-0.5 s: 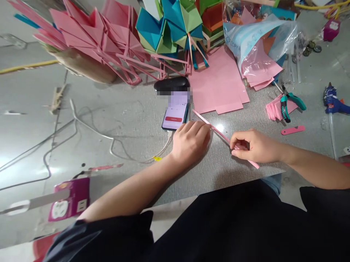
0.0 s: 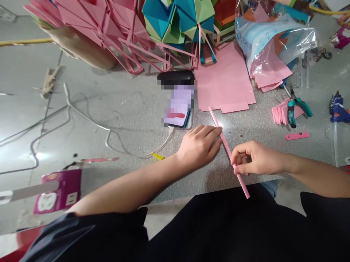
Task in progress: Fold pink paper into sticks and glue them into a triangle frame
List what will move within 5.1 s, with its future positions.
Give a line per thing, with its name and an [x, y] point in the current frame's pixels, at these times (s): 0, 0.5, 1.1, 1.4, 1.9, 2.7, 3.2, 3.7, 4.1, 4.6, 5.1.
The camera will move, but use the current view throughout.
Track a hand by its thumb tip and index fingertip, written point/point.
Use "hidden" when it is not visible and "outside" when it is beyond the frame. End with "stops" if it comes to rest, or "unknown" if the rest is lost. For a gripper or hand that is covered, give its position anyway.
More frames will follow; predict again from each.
thin folded pink paper stick: [229, 153] [227, 150] [229, 151] [228, 146] [226, 127] [216, 100] [216, 88] [217, 90] [219, 89] [218, 84] [218, 84]
wide pink paper strip: [230, 77] [230, 77] [230, 77] [230, 77] [230, 77] [230, 82] [235, 99] [242, 117] [248, 127] [243, 137] [246, 158]
left hand: [219, 139]/[223, 130] [219, 138]/[222, 127] [220, 139]/[226, 129] [221, 140]/[226, 128] [229, 163]/[234, 148] [225, 142]/[221, 136] [225, 133]/[223, 122] [218, 134]/[220, 131] [216, 132]/[220, 129] [211, 115]/[215, 113] [231, 180]/[226, 169]
right hand: [230, 176]/[233, 168] [237, 185]/[223, 162] [240, 178]/[218, 149] [236, 165]/[220, 145] [224, 137]/[221, 132] [234, 130]/[230, 115] [232, 144]/[229, 129] [240, 151]/[236, 140] [246, 160]/[242, 150] [254, 166]/[253, 158] [262, 173]/[264, 174]

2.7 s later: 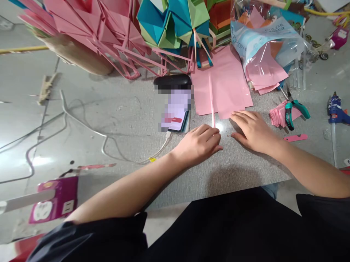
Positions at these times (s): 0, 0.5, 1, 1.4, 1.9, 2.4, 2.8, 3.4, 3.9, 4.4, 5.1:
thin folded pink paper stick: [212, 104] [212, 91] [213, 93] [215, 92] [215, 87] stops
wide pink paper strip: [227, 84] [232, 102] [239, 119] [246, 129] [241, 139] [244, 160] [242, 171] [239, 166] [239, 160] stops
left hand: [223, 146]/[219, 140] [222, 137]/[220, 125] [216, 138]/[217, 134] [213, 136]/[218, 132] [208, 118]/[212, 116] [230, 184]/[225, 173] [225, 185]/[223, 185] [221, 184]/[223, 185] [220, 181]/[218, 184] [209, 180]/[206, 187] [204, 181]/[201, 189]
right hand: [231, 133]/[227, 118] [230, 147]/[226, 132] [238, 154]/[234, 143] [245, 163]/[240, 153] [253, 169]/[252, 161] [260, 177]/[262, 177] [258, 185]/[258, 187] [254, 178]/[256, 184] [238, 178]/[237, 181] [243, 175]/[243, 177] [266, 169]/[266, 172]

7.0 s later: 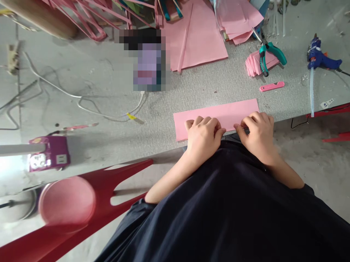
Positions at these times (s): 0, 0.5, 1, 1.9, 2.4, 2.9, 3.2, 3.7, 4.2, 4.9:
left hand: [220, 129]/[217, 132] [204, 130]/[204, 127] [181, 135]/[184, 132] [203, 141]/[206, 139] [203, 137]/[205, 143] [201, 136]/[203, 139] [199, 135]/[200, 136] [194, 134]/[195, 135] [187, 136]/[188, 137] [182, 136]/[187, 137]
right hand: [235, 124]/[241, 128] [247, 121]/[253, 124] [259, 118]/[259, 118] [228, 138]/[223, 131] [231, 133]/[229, 135] [230, 127]/[230, 131] [225, 126]/[228, 129] [231, 123]/[235, 128] [250, 119]/[255, 124] [263, 123]/[256, 123]

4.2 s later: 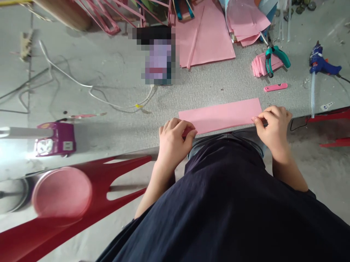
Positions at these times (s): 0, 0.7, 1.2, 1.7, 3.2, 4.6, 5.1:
left hand: [192, 131]/[193, 132] [187, 131]/[192, 131] [187, 131]/[191, 132] [187, 136]/[197, 135] [210, 129]/[211, 131] [182, 130]/[191, 122] [226, 141]/[225, 122]
right hand: [253, 118]/[257, 122] [266, 121]/[259, 120] [221, 140]/[213, 130] [249, 131]/[249, 122] [235, 122]/[240, 129] [258, 116]/[257, 116] [251, 119]/[247, 114]

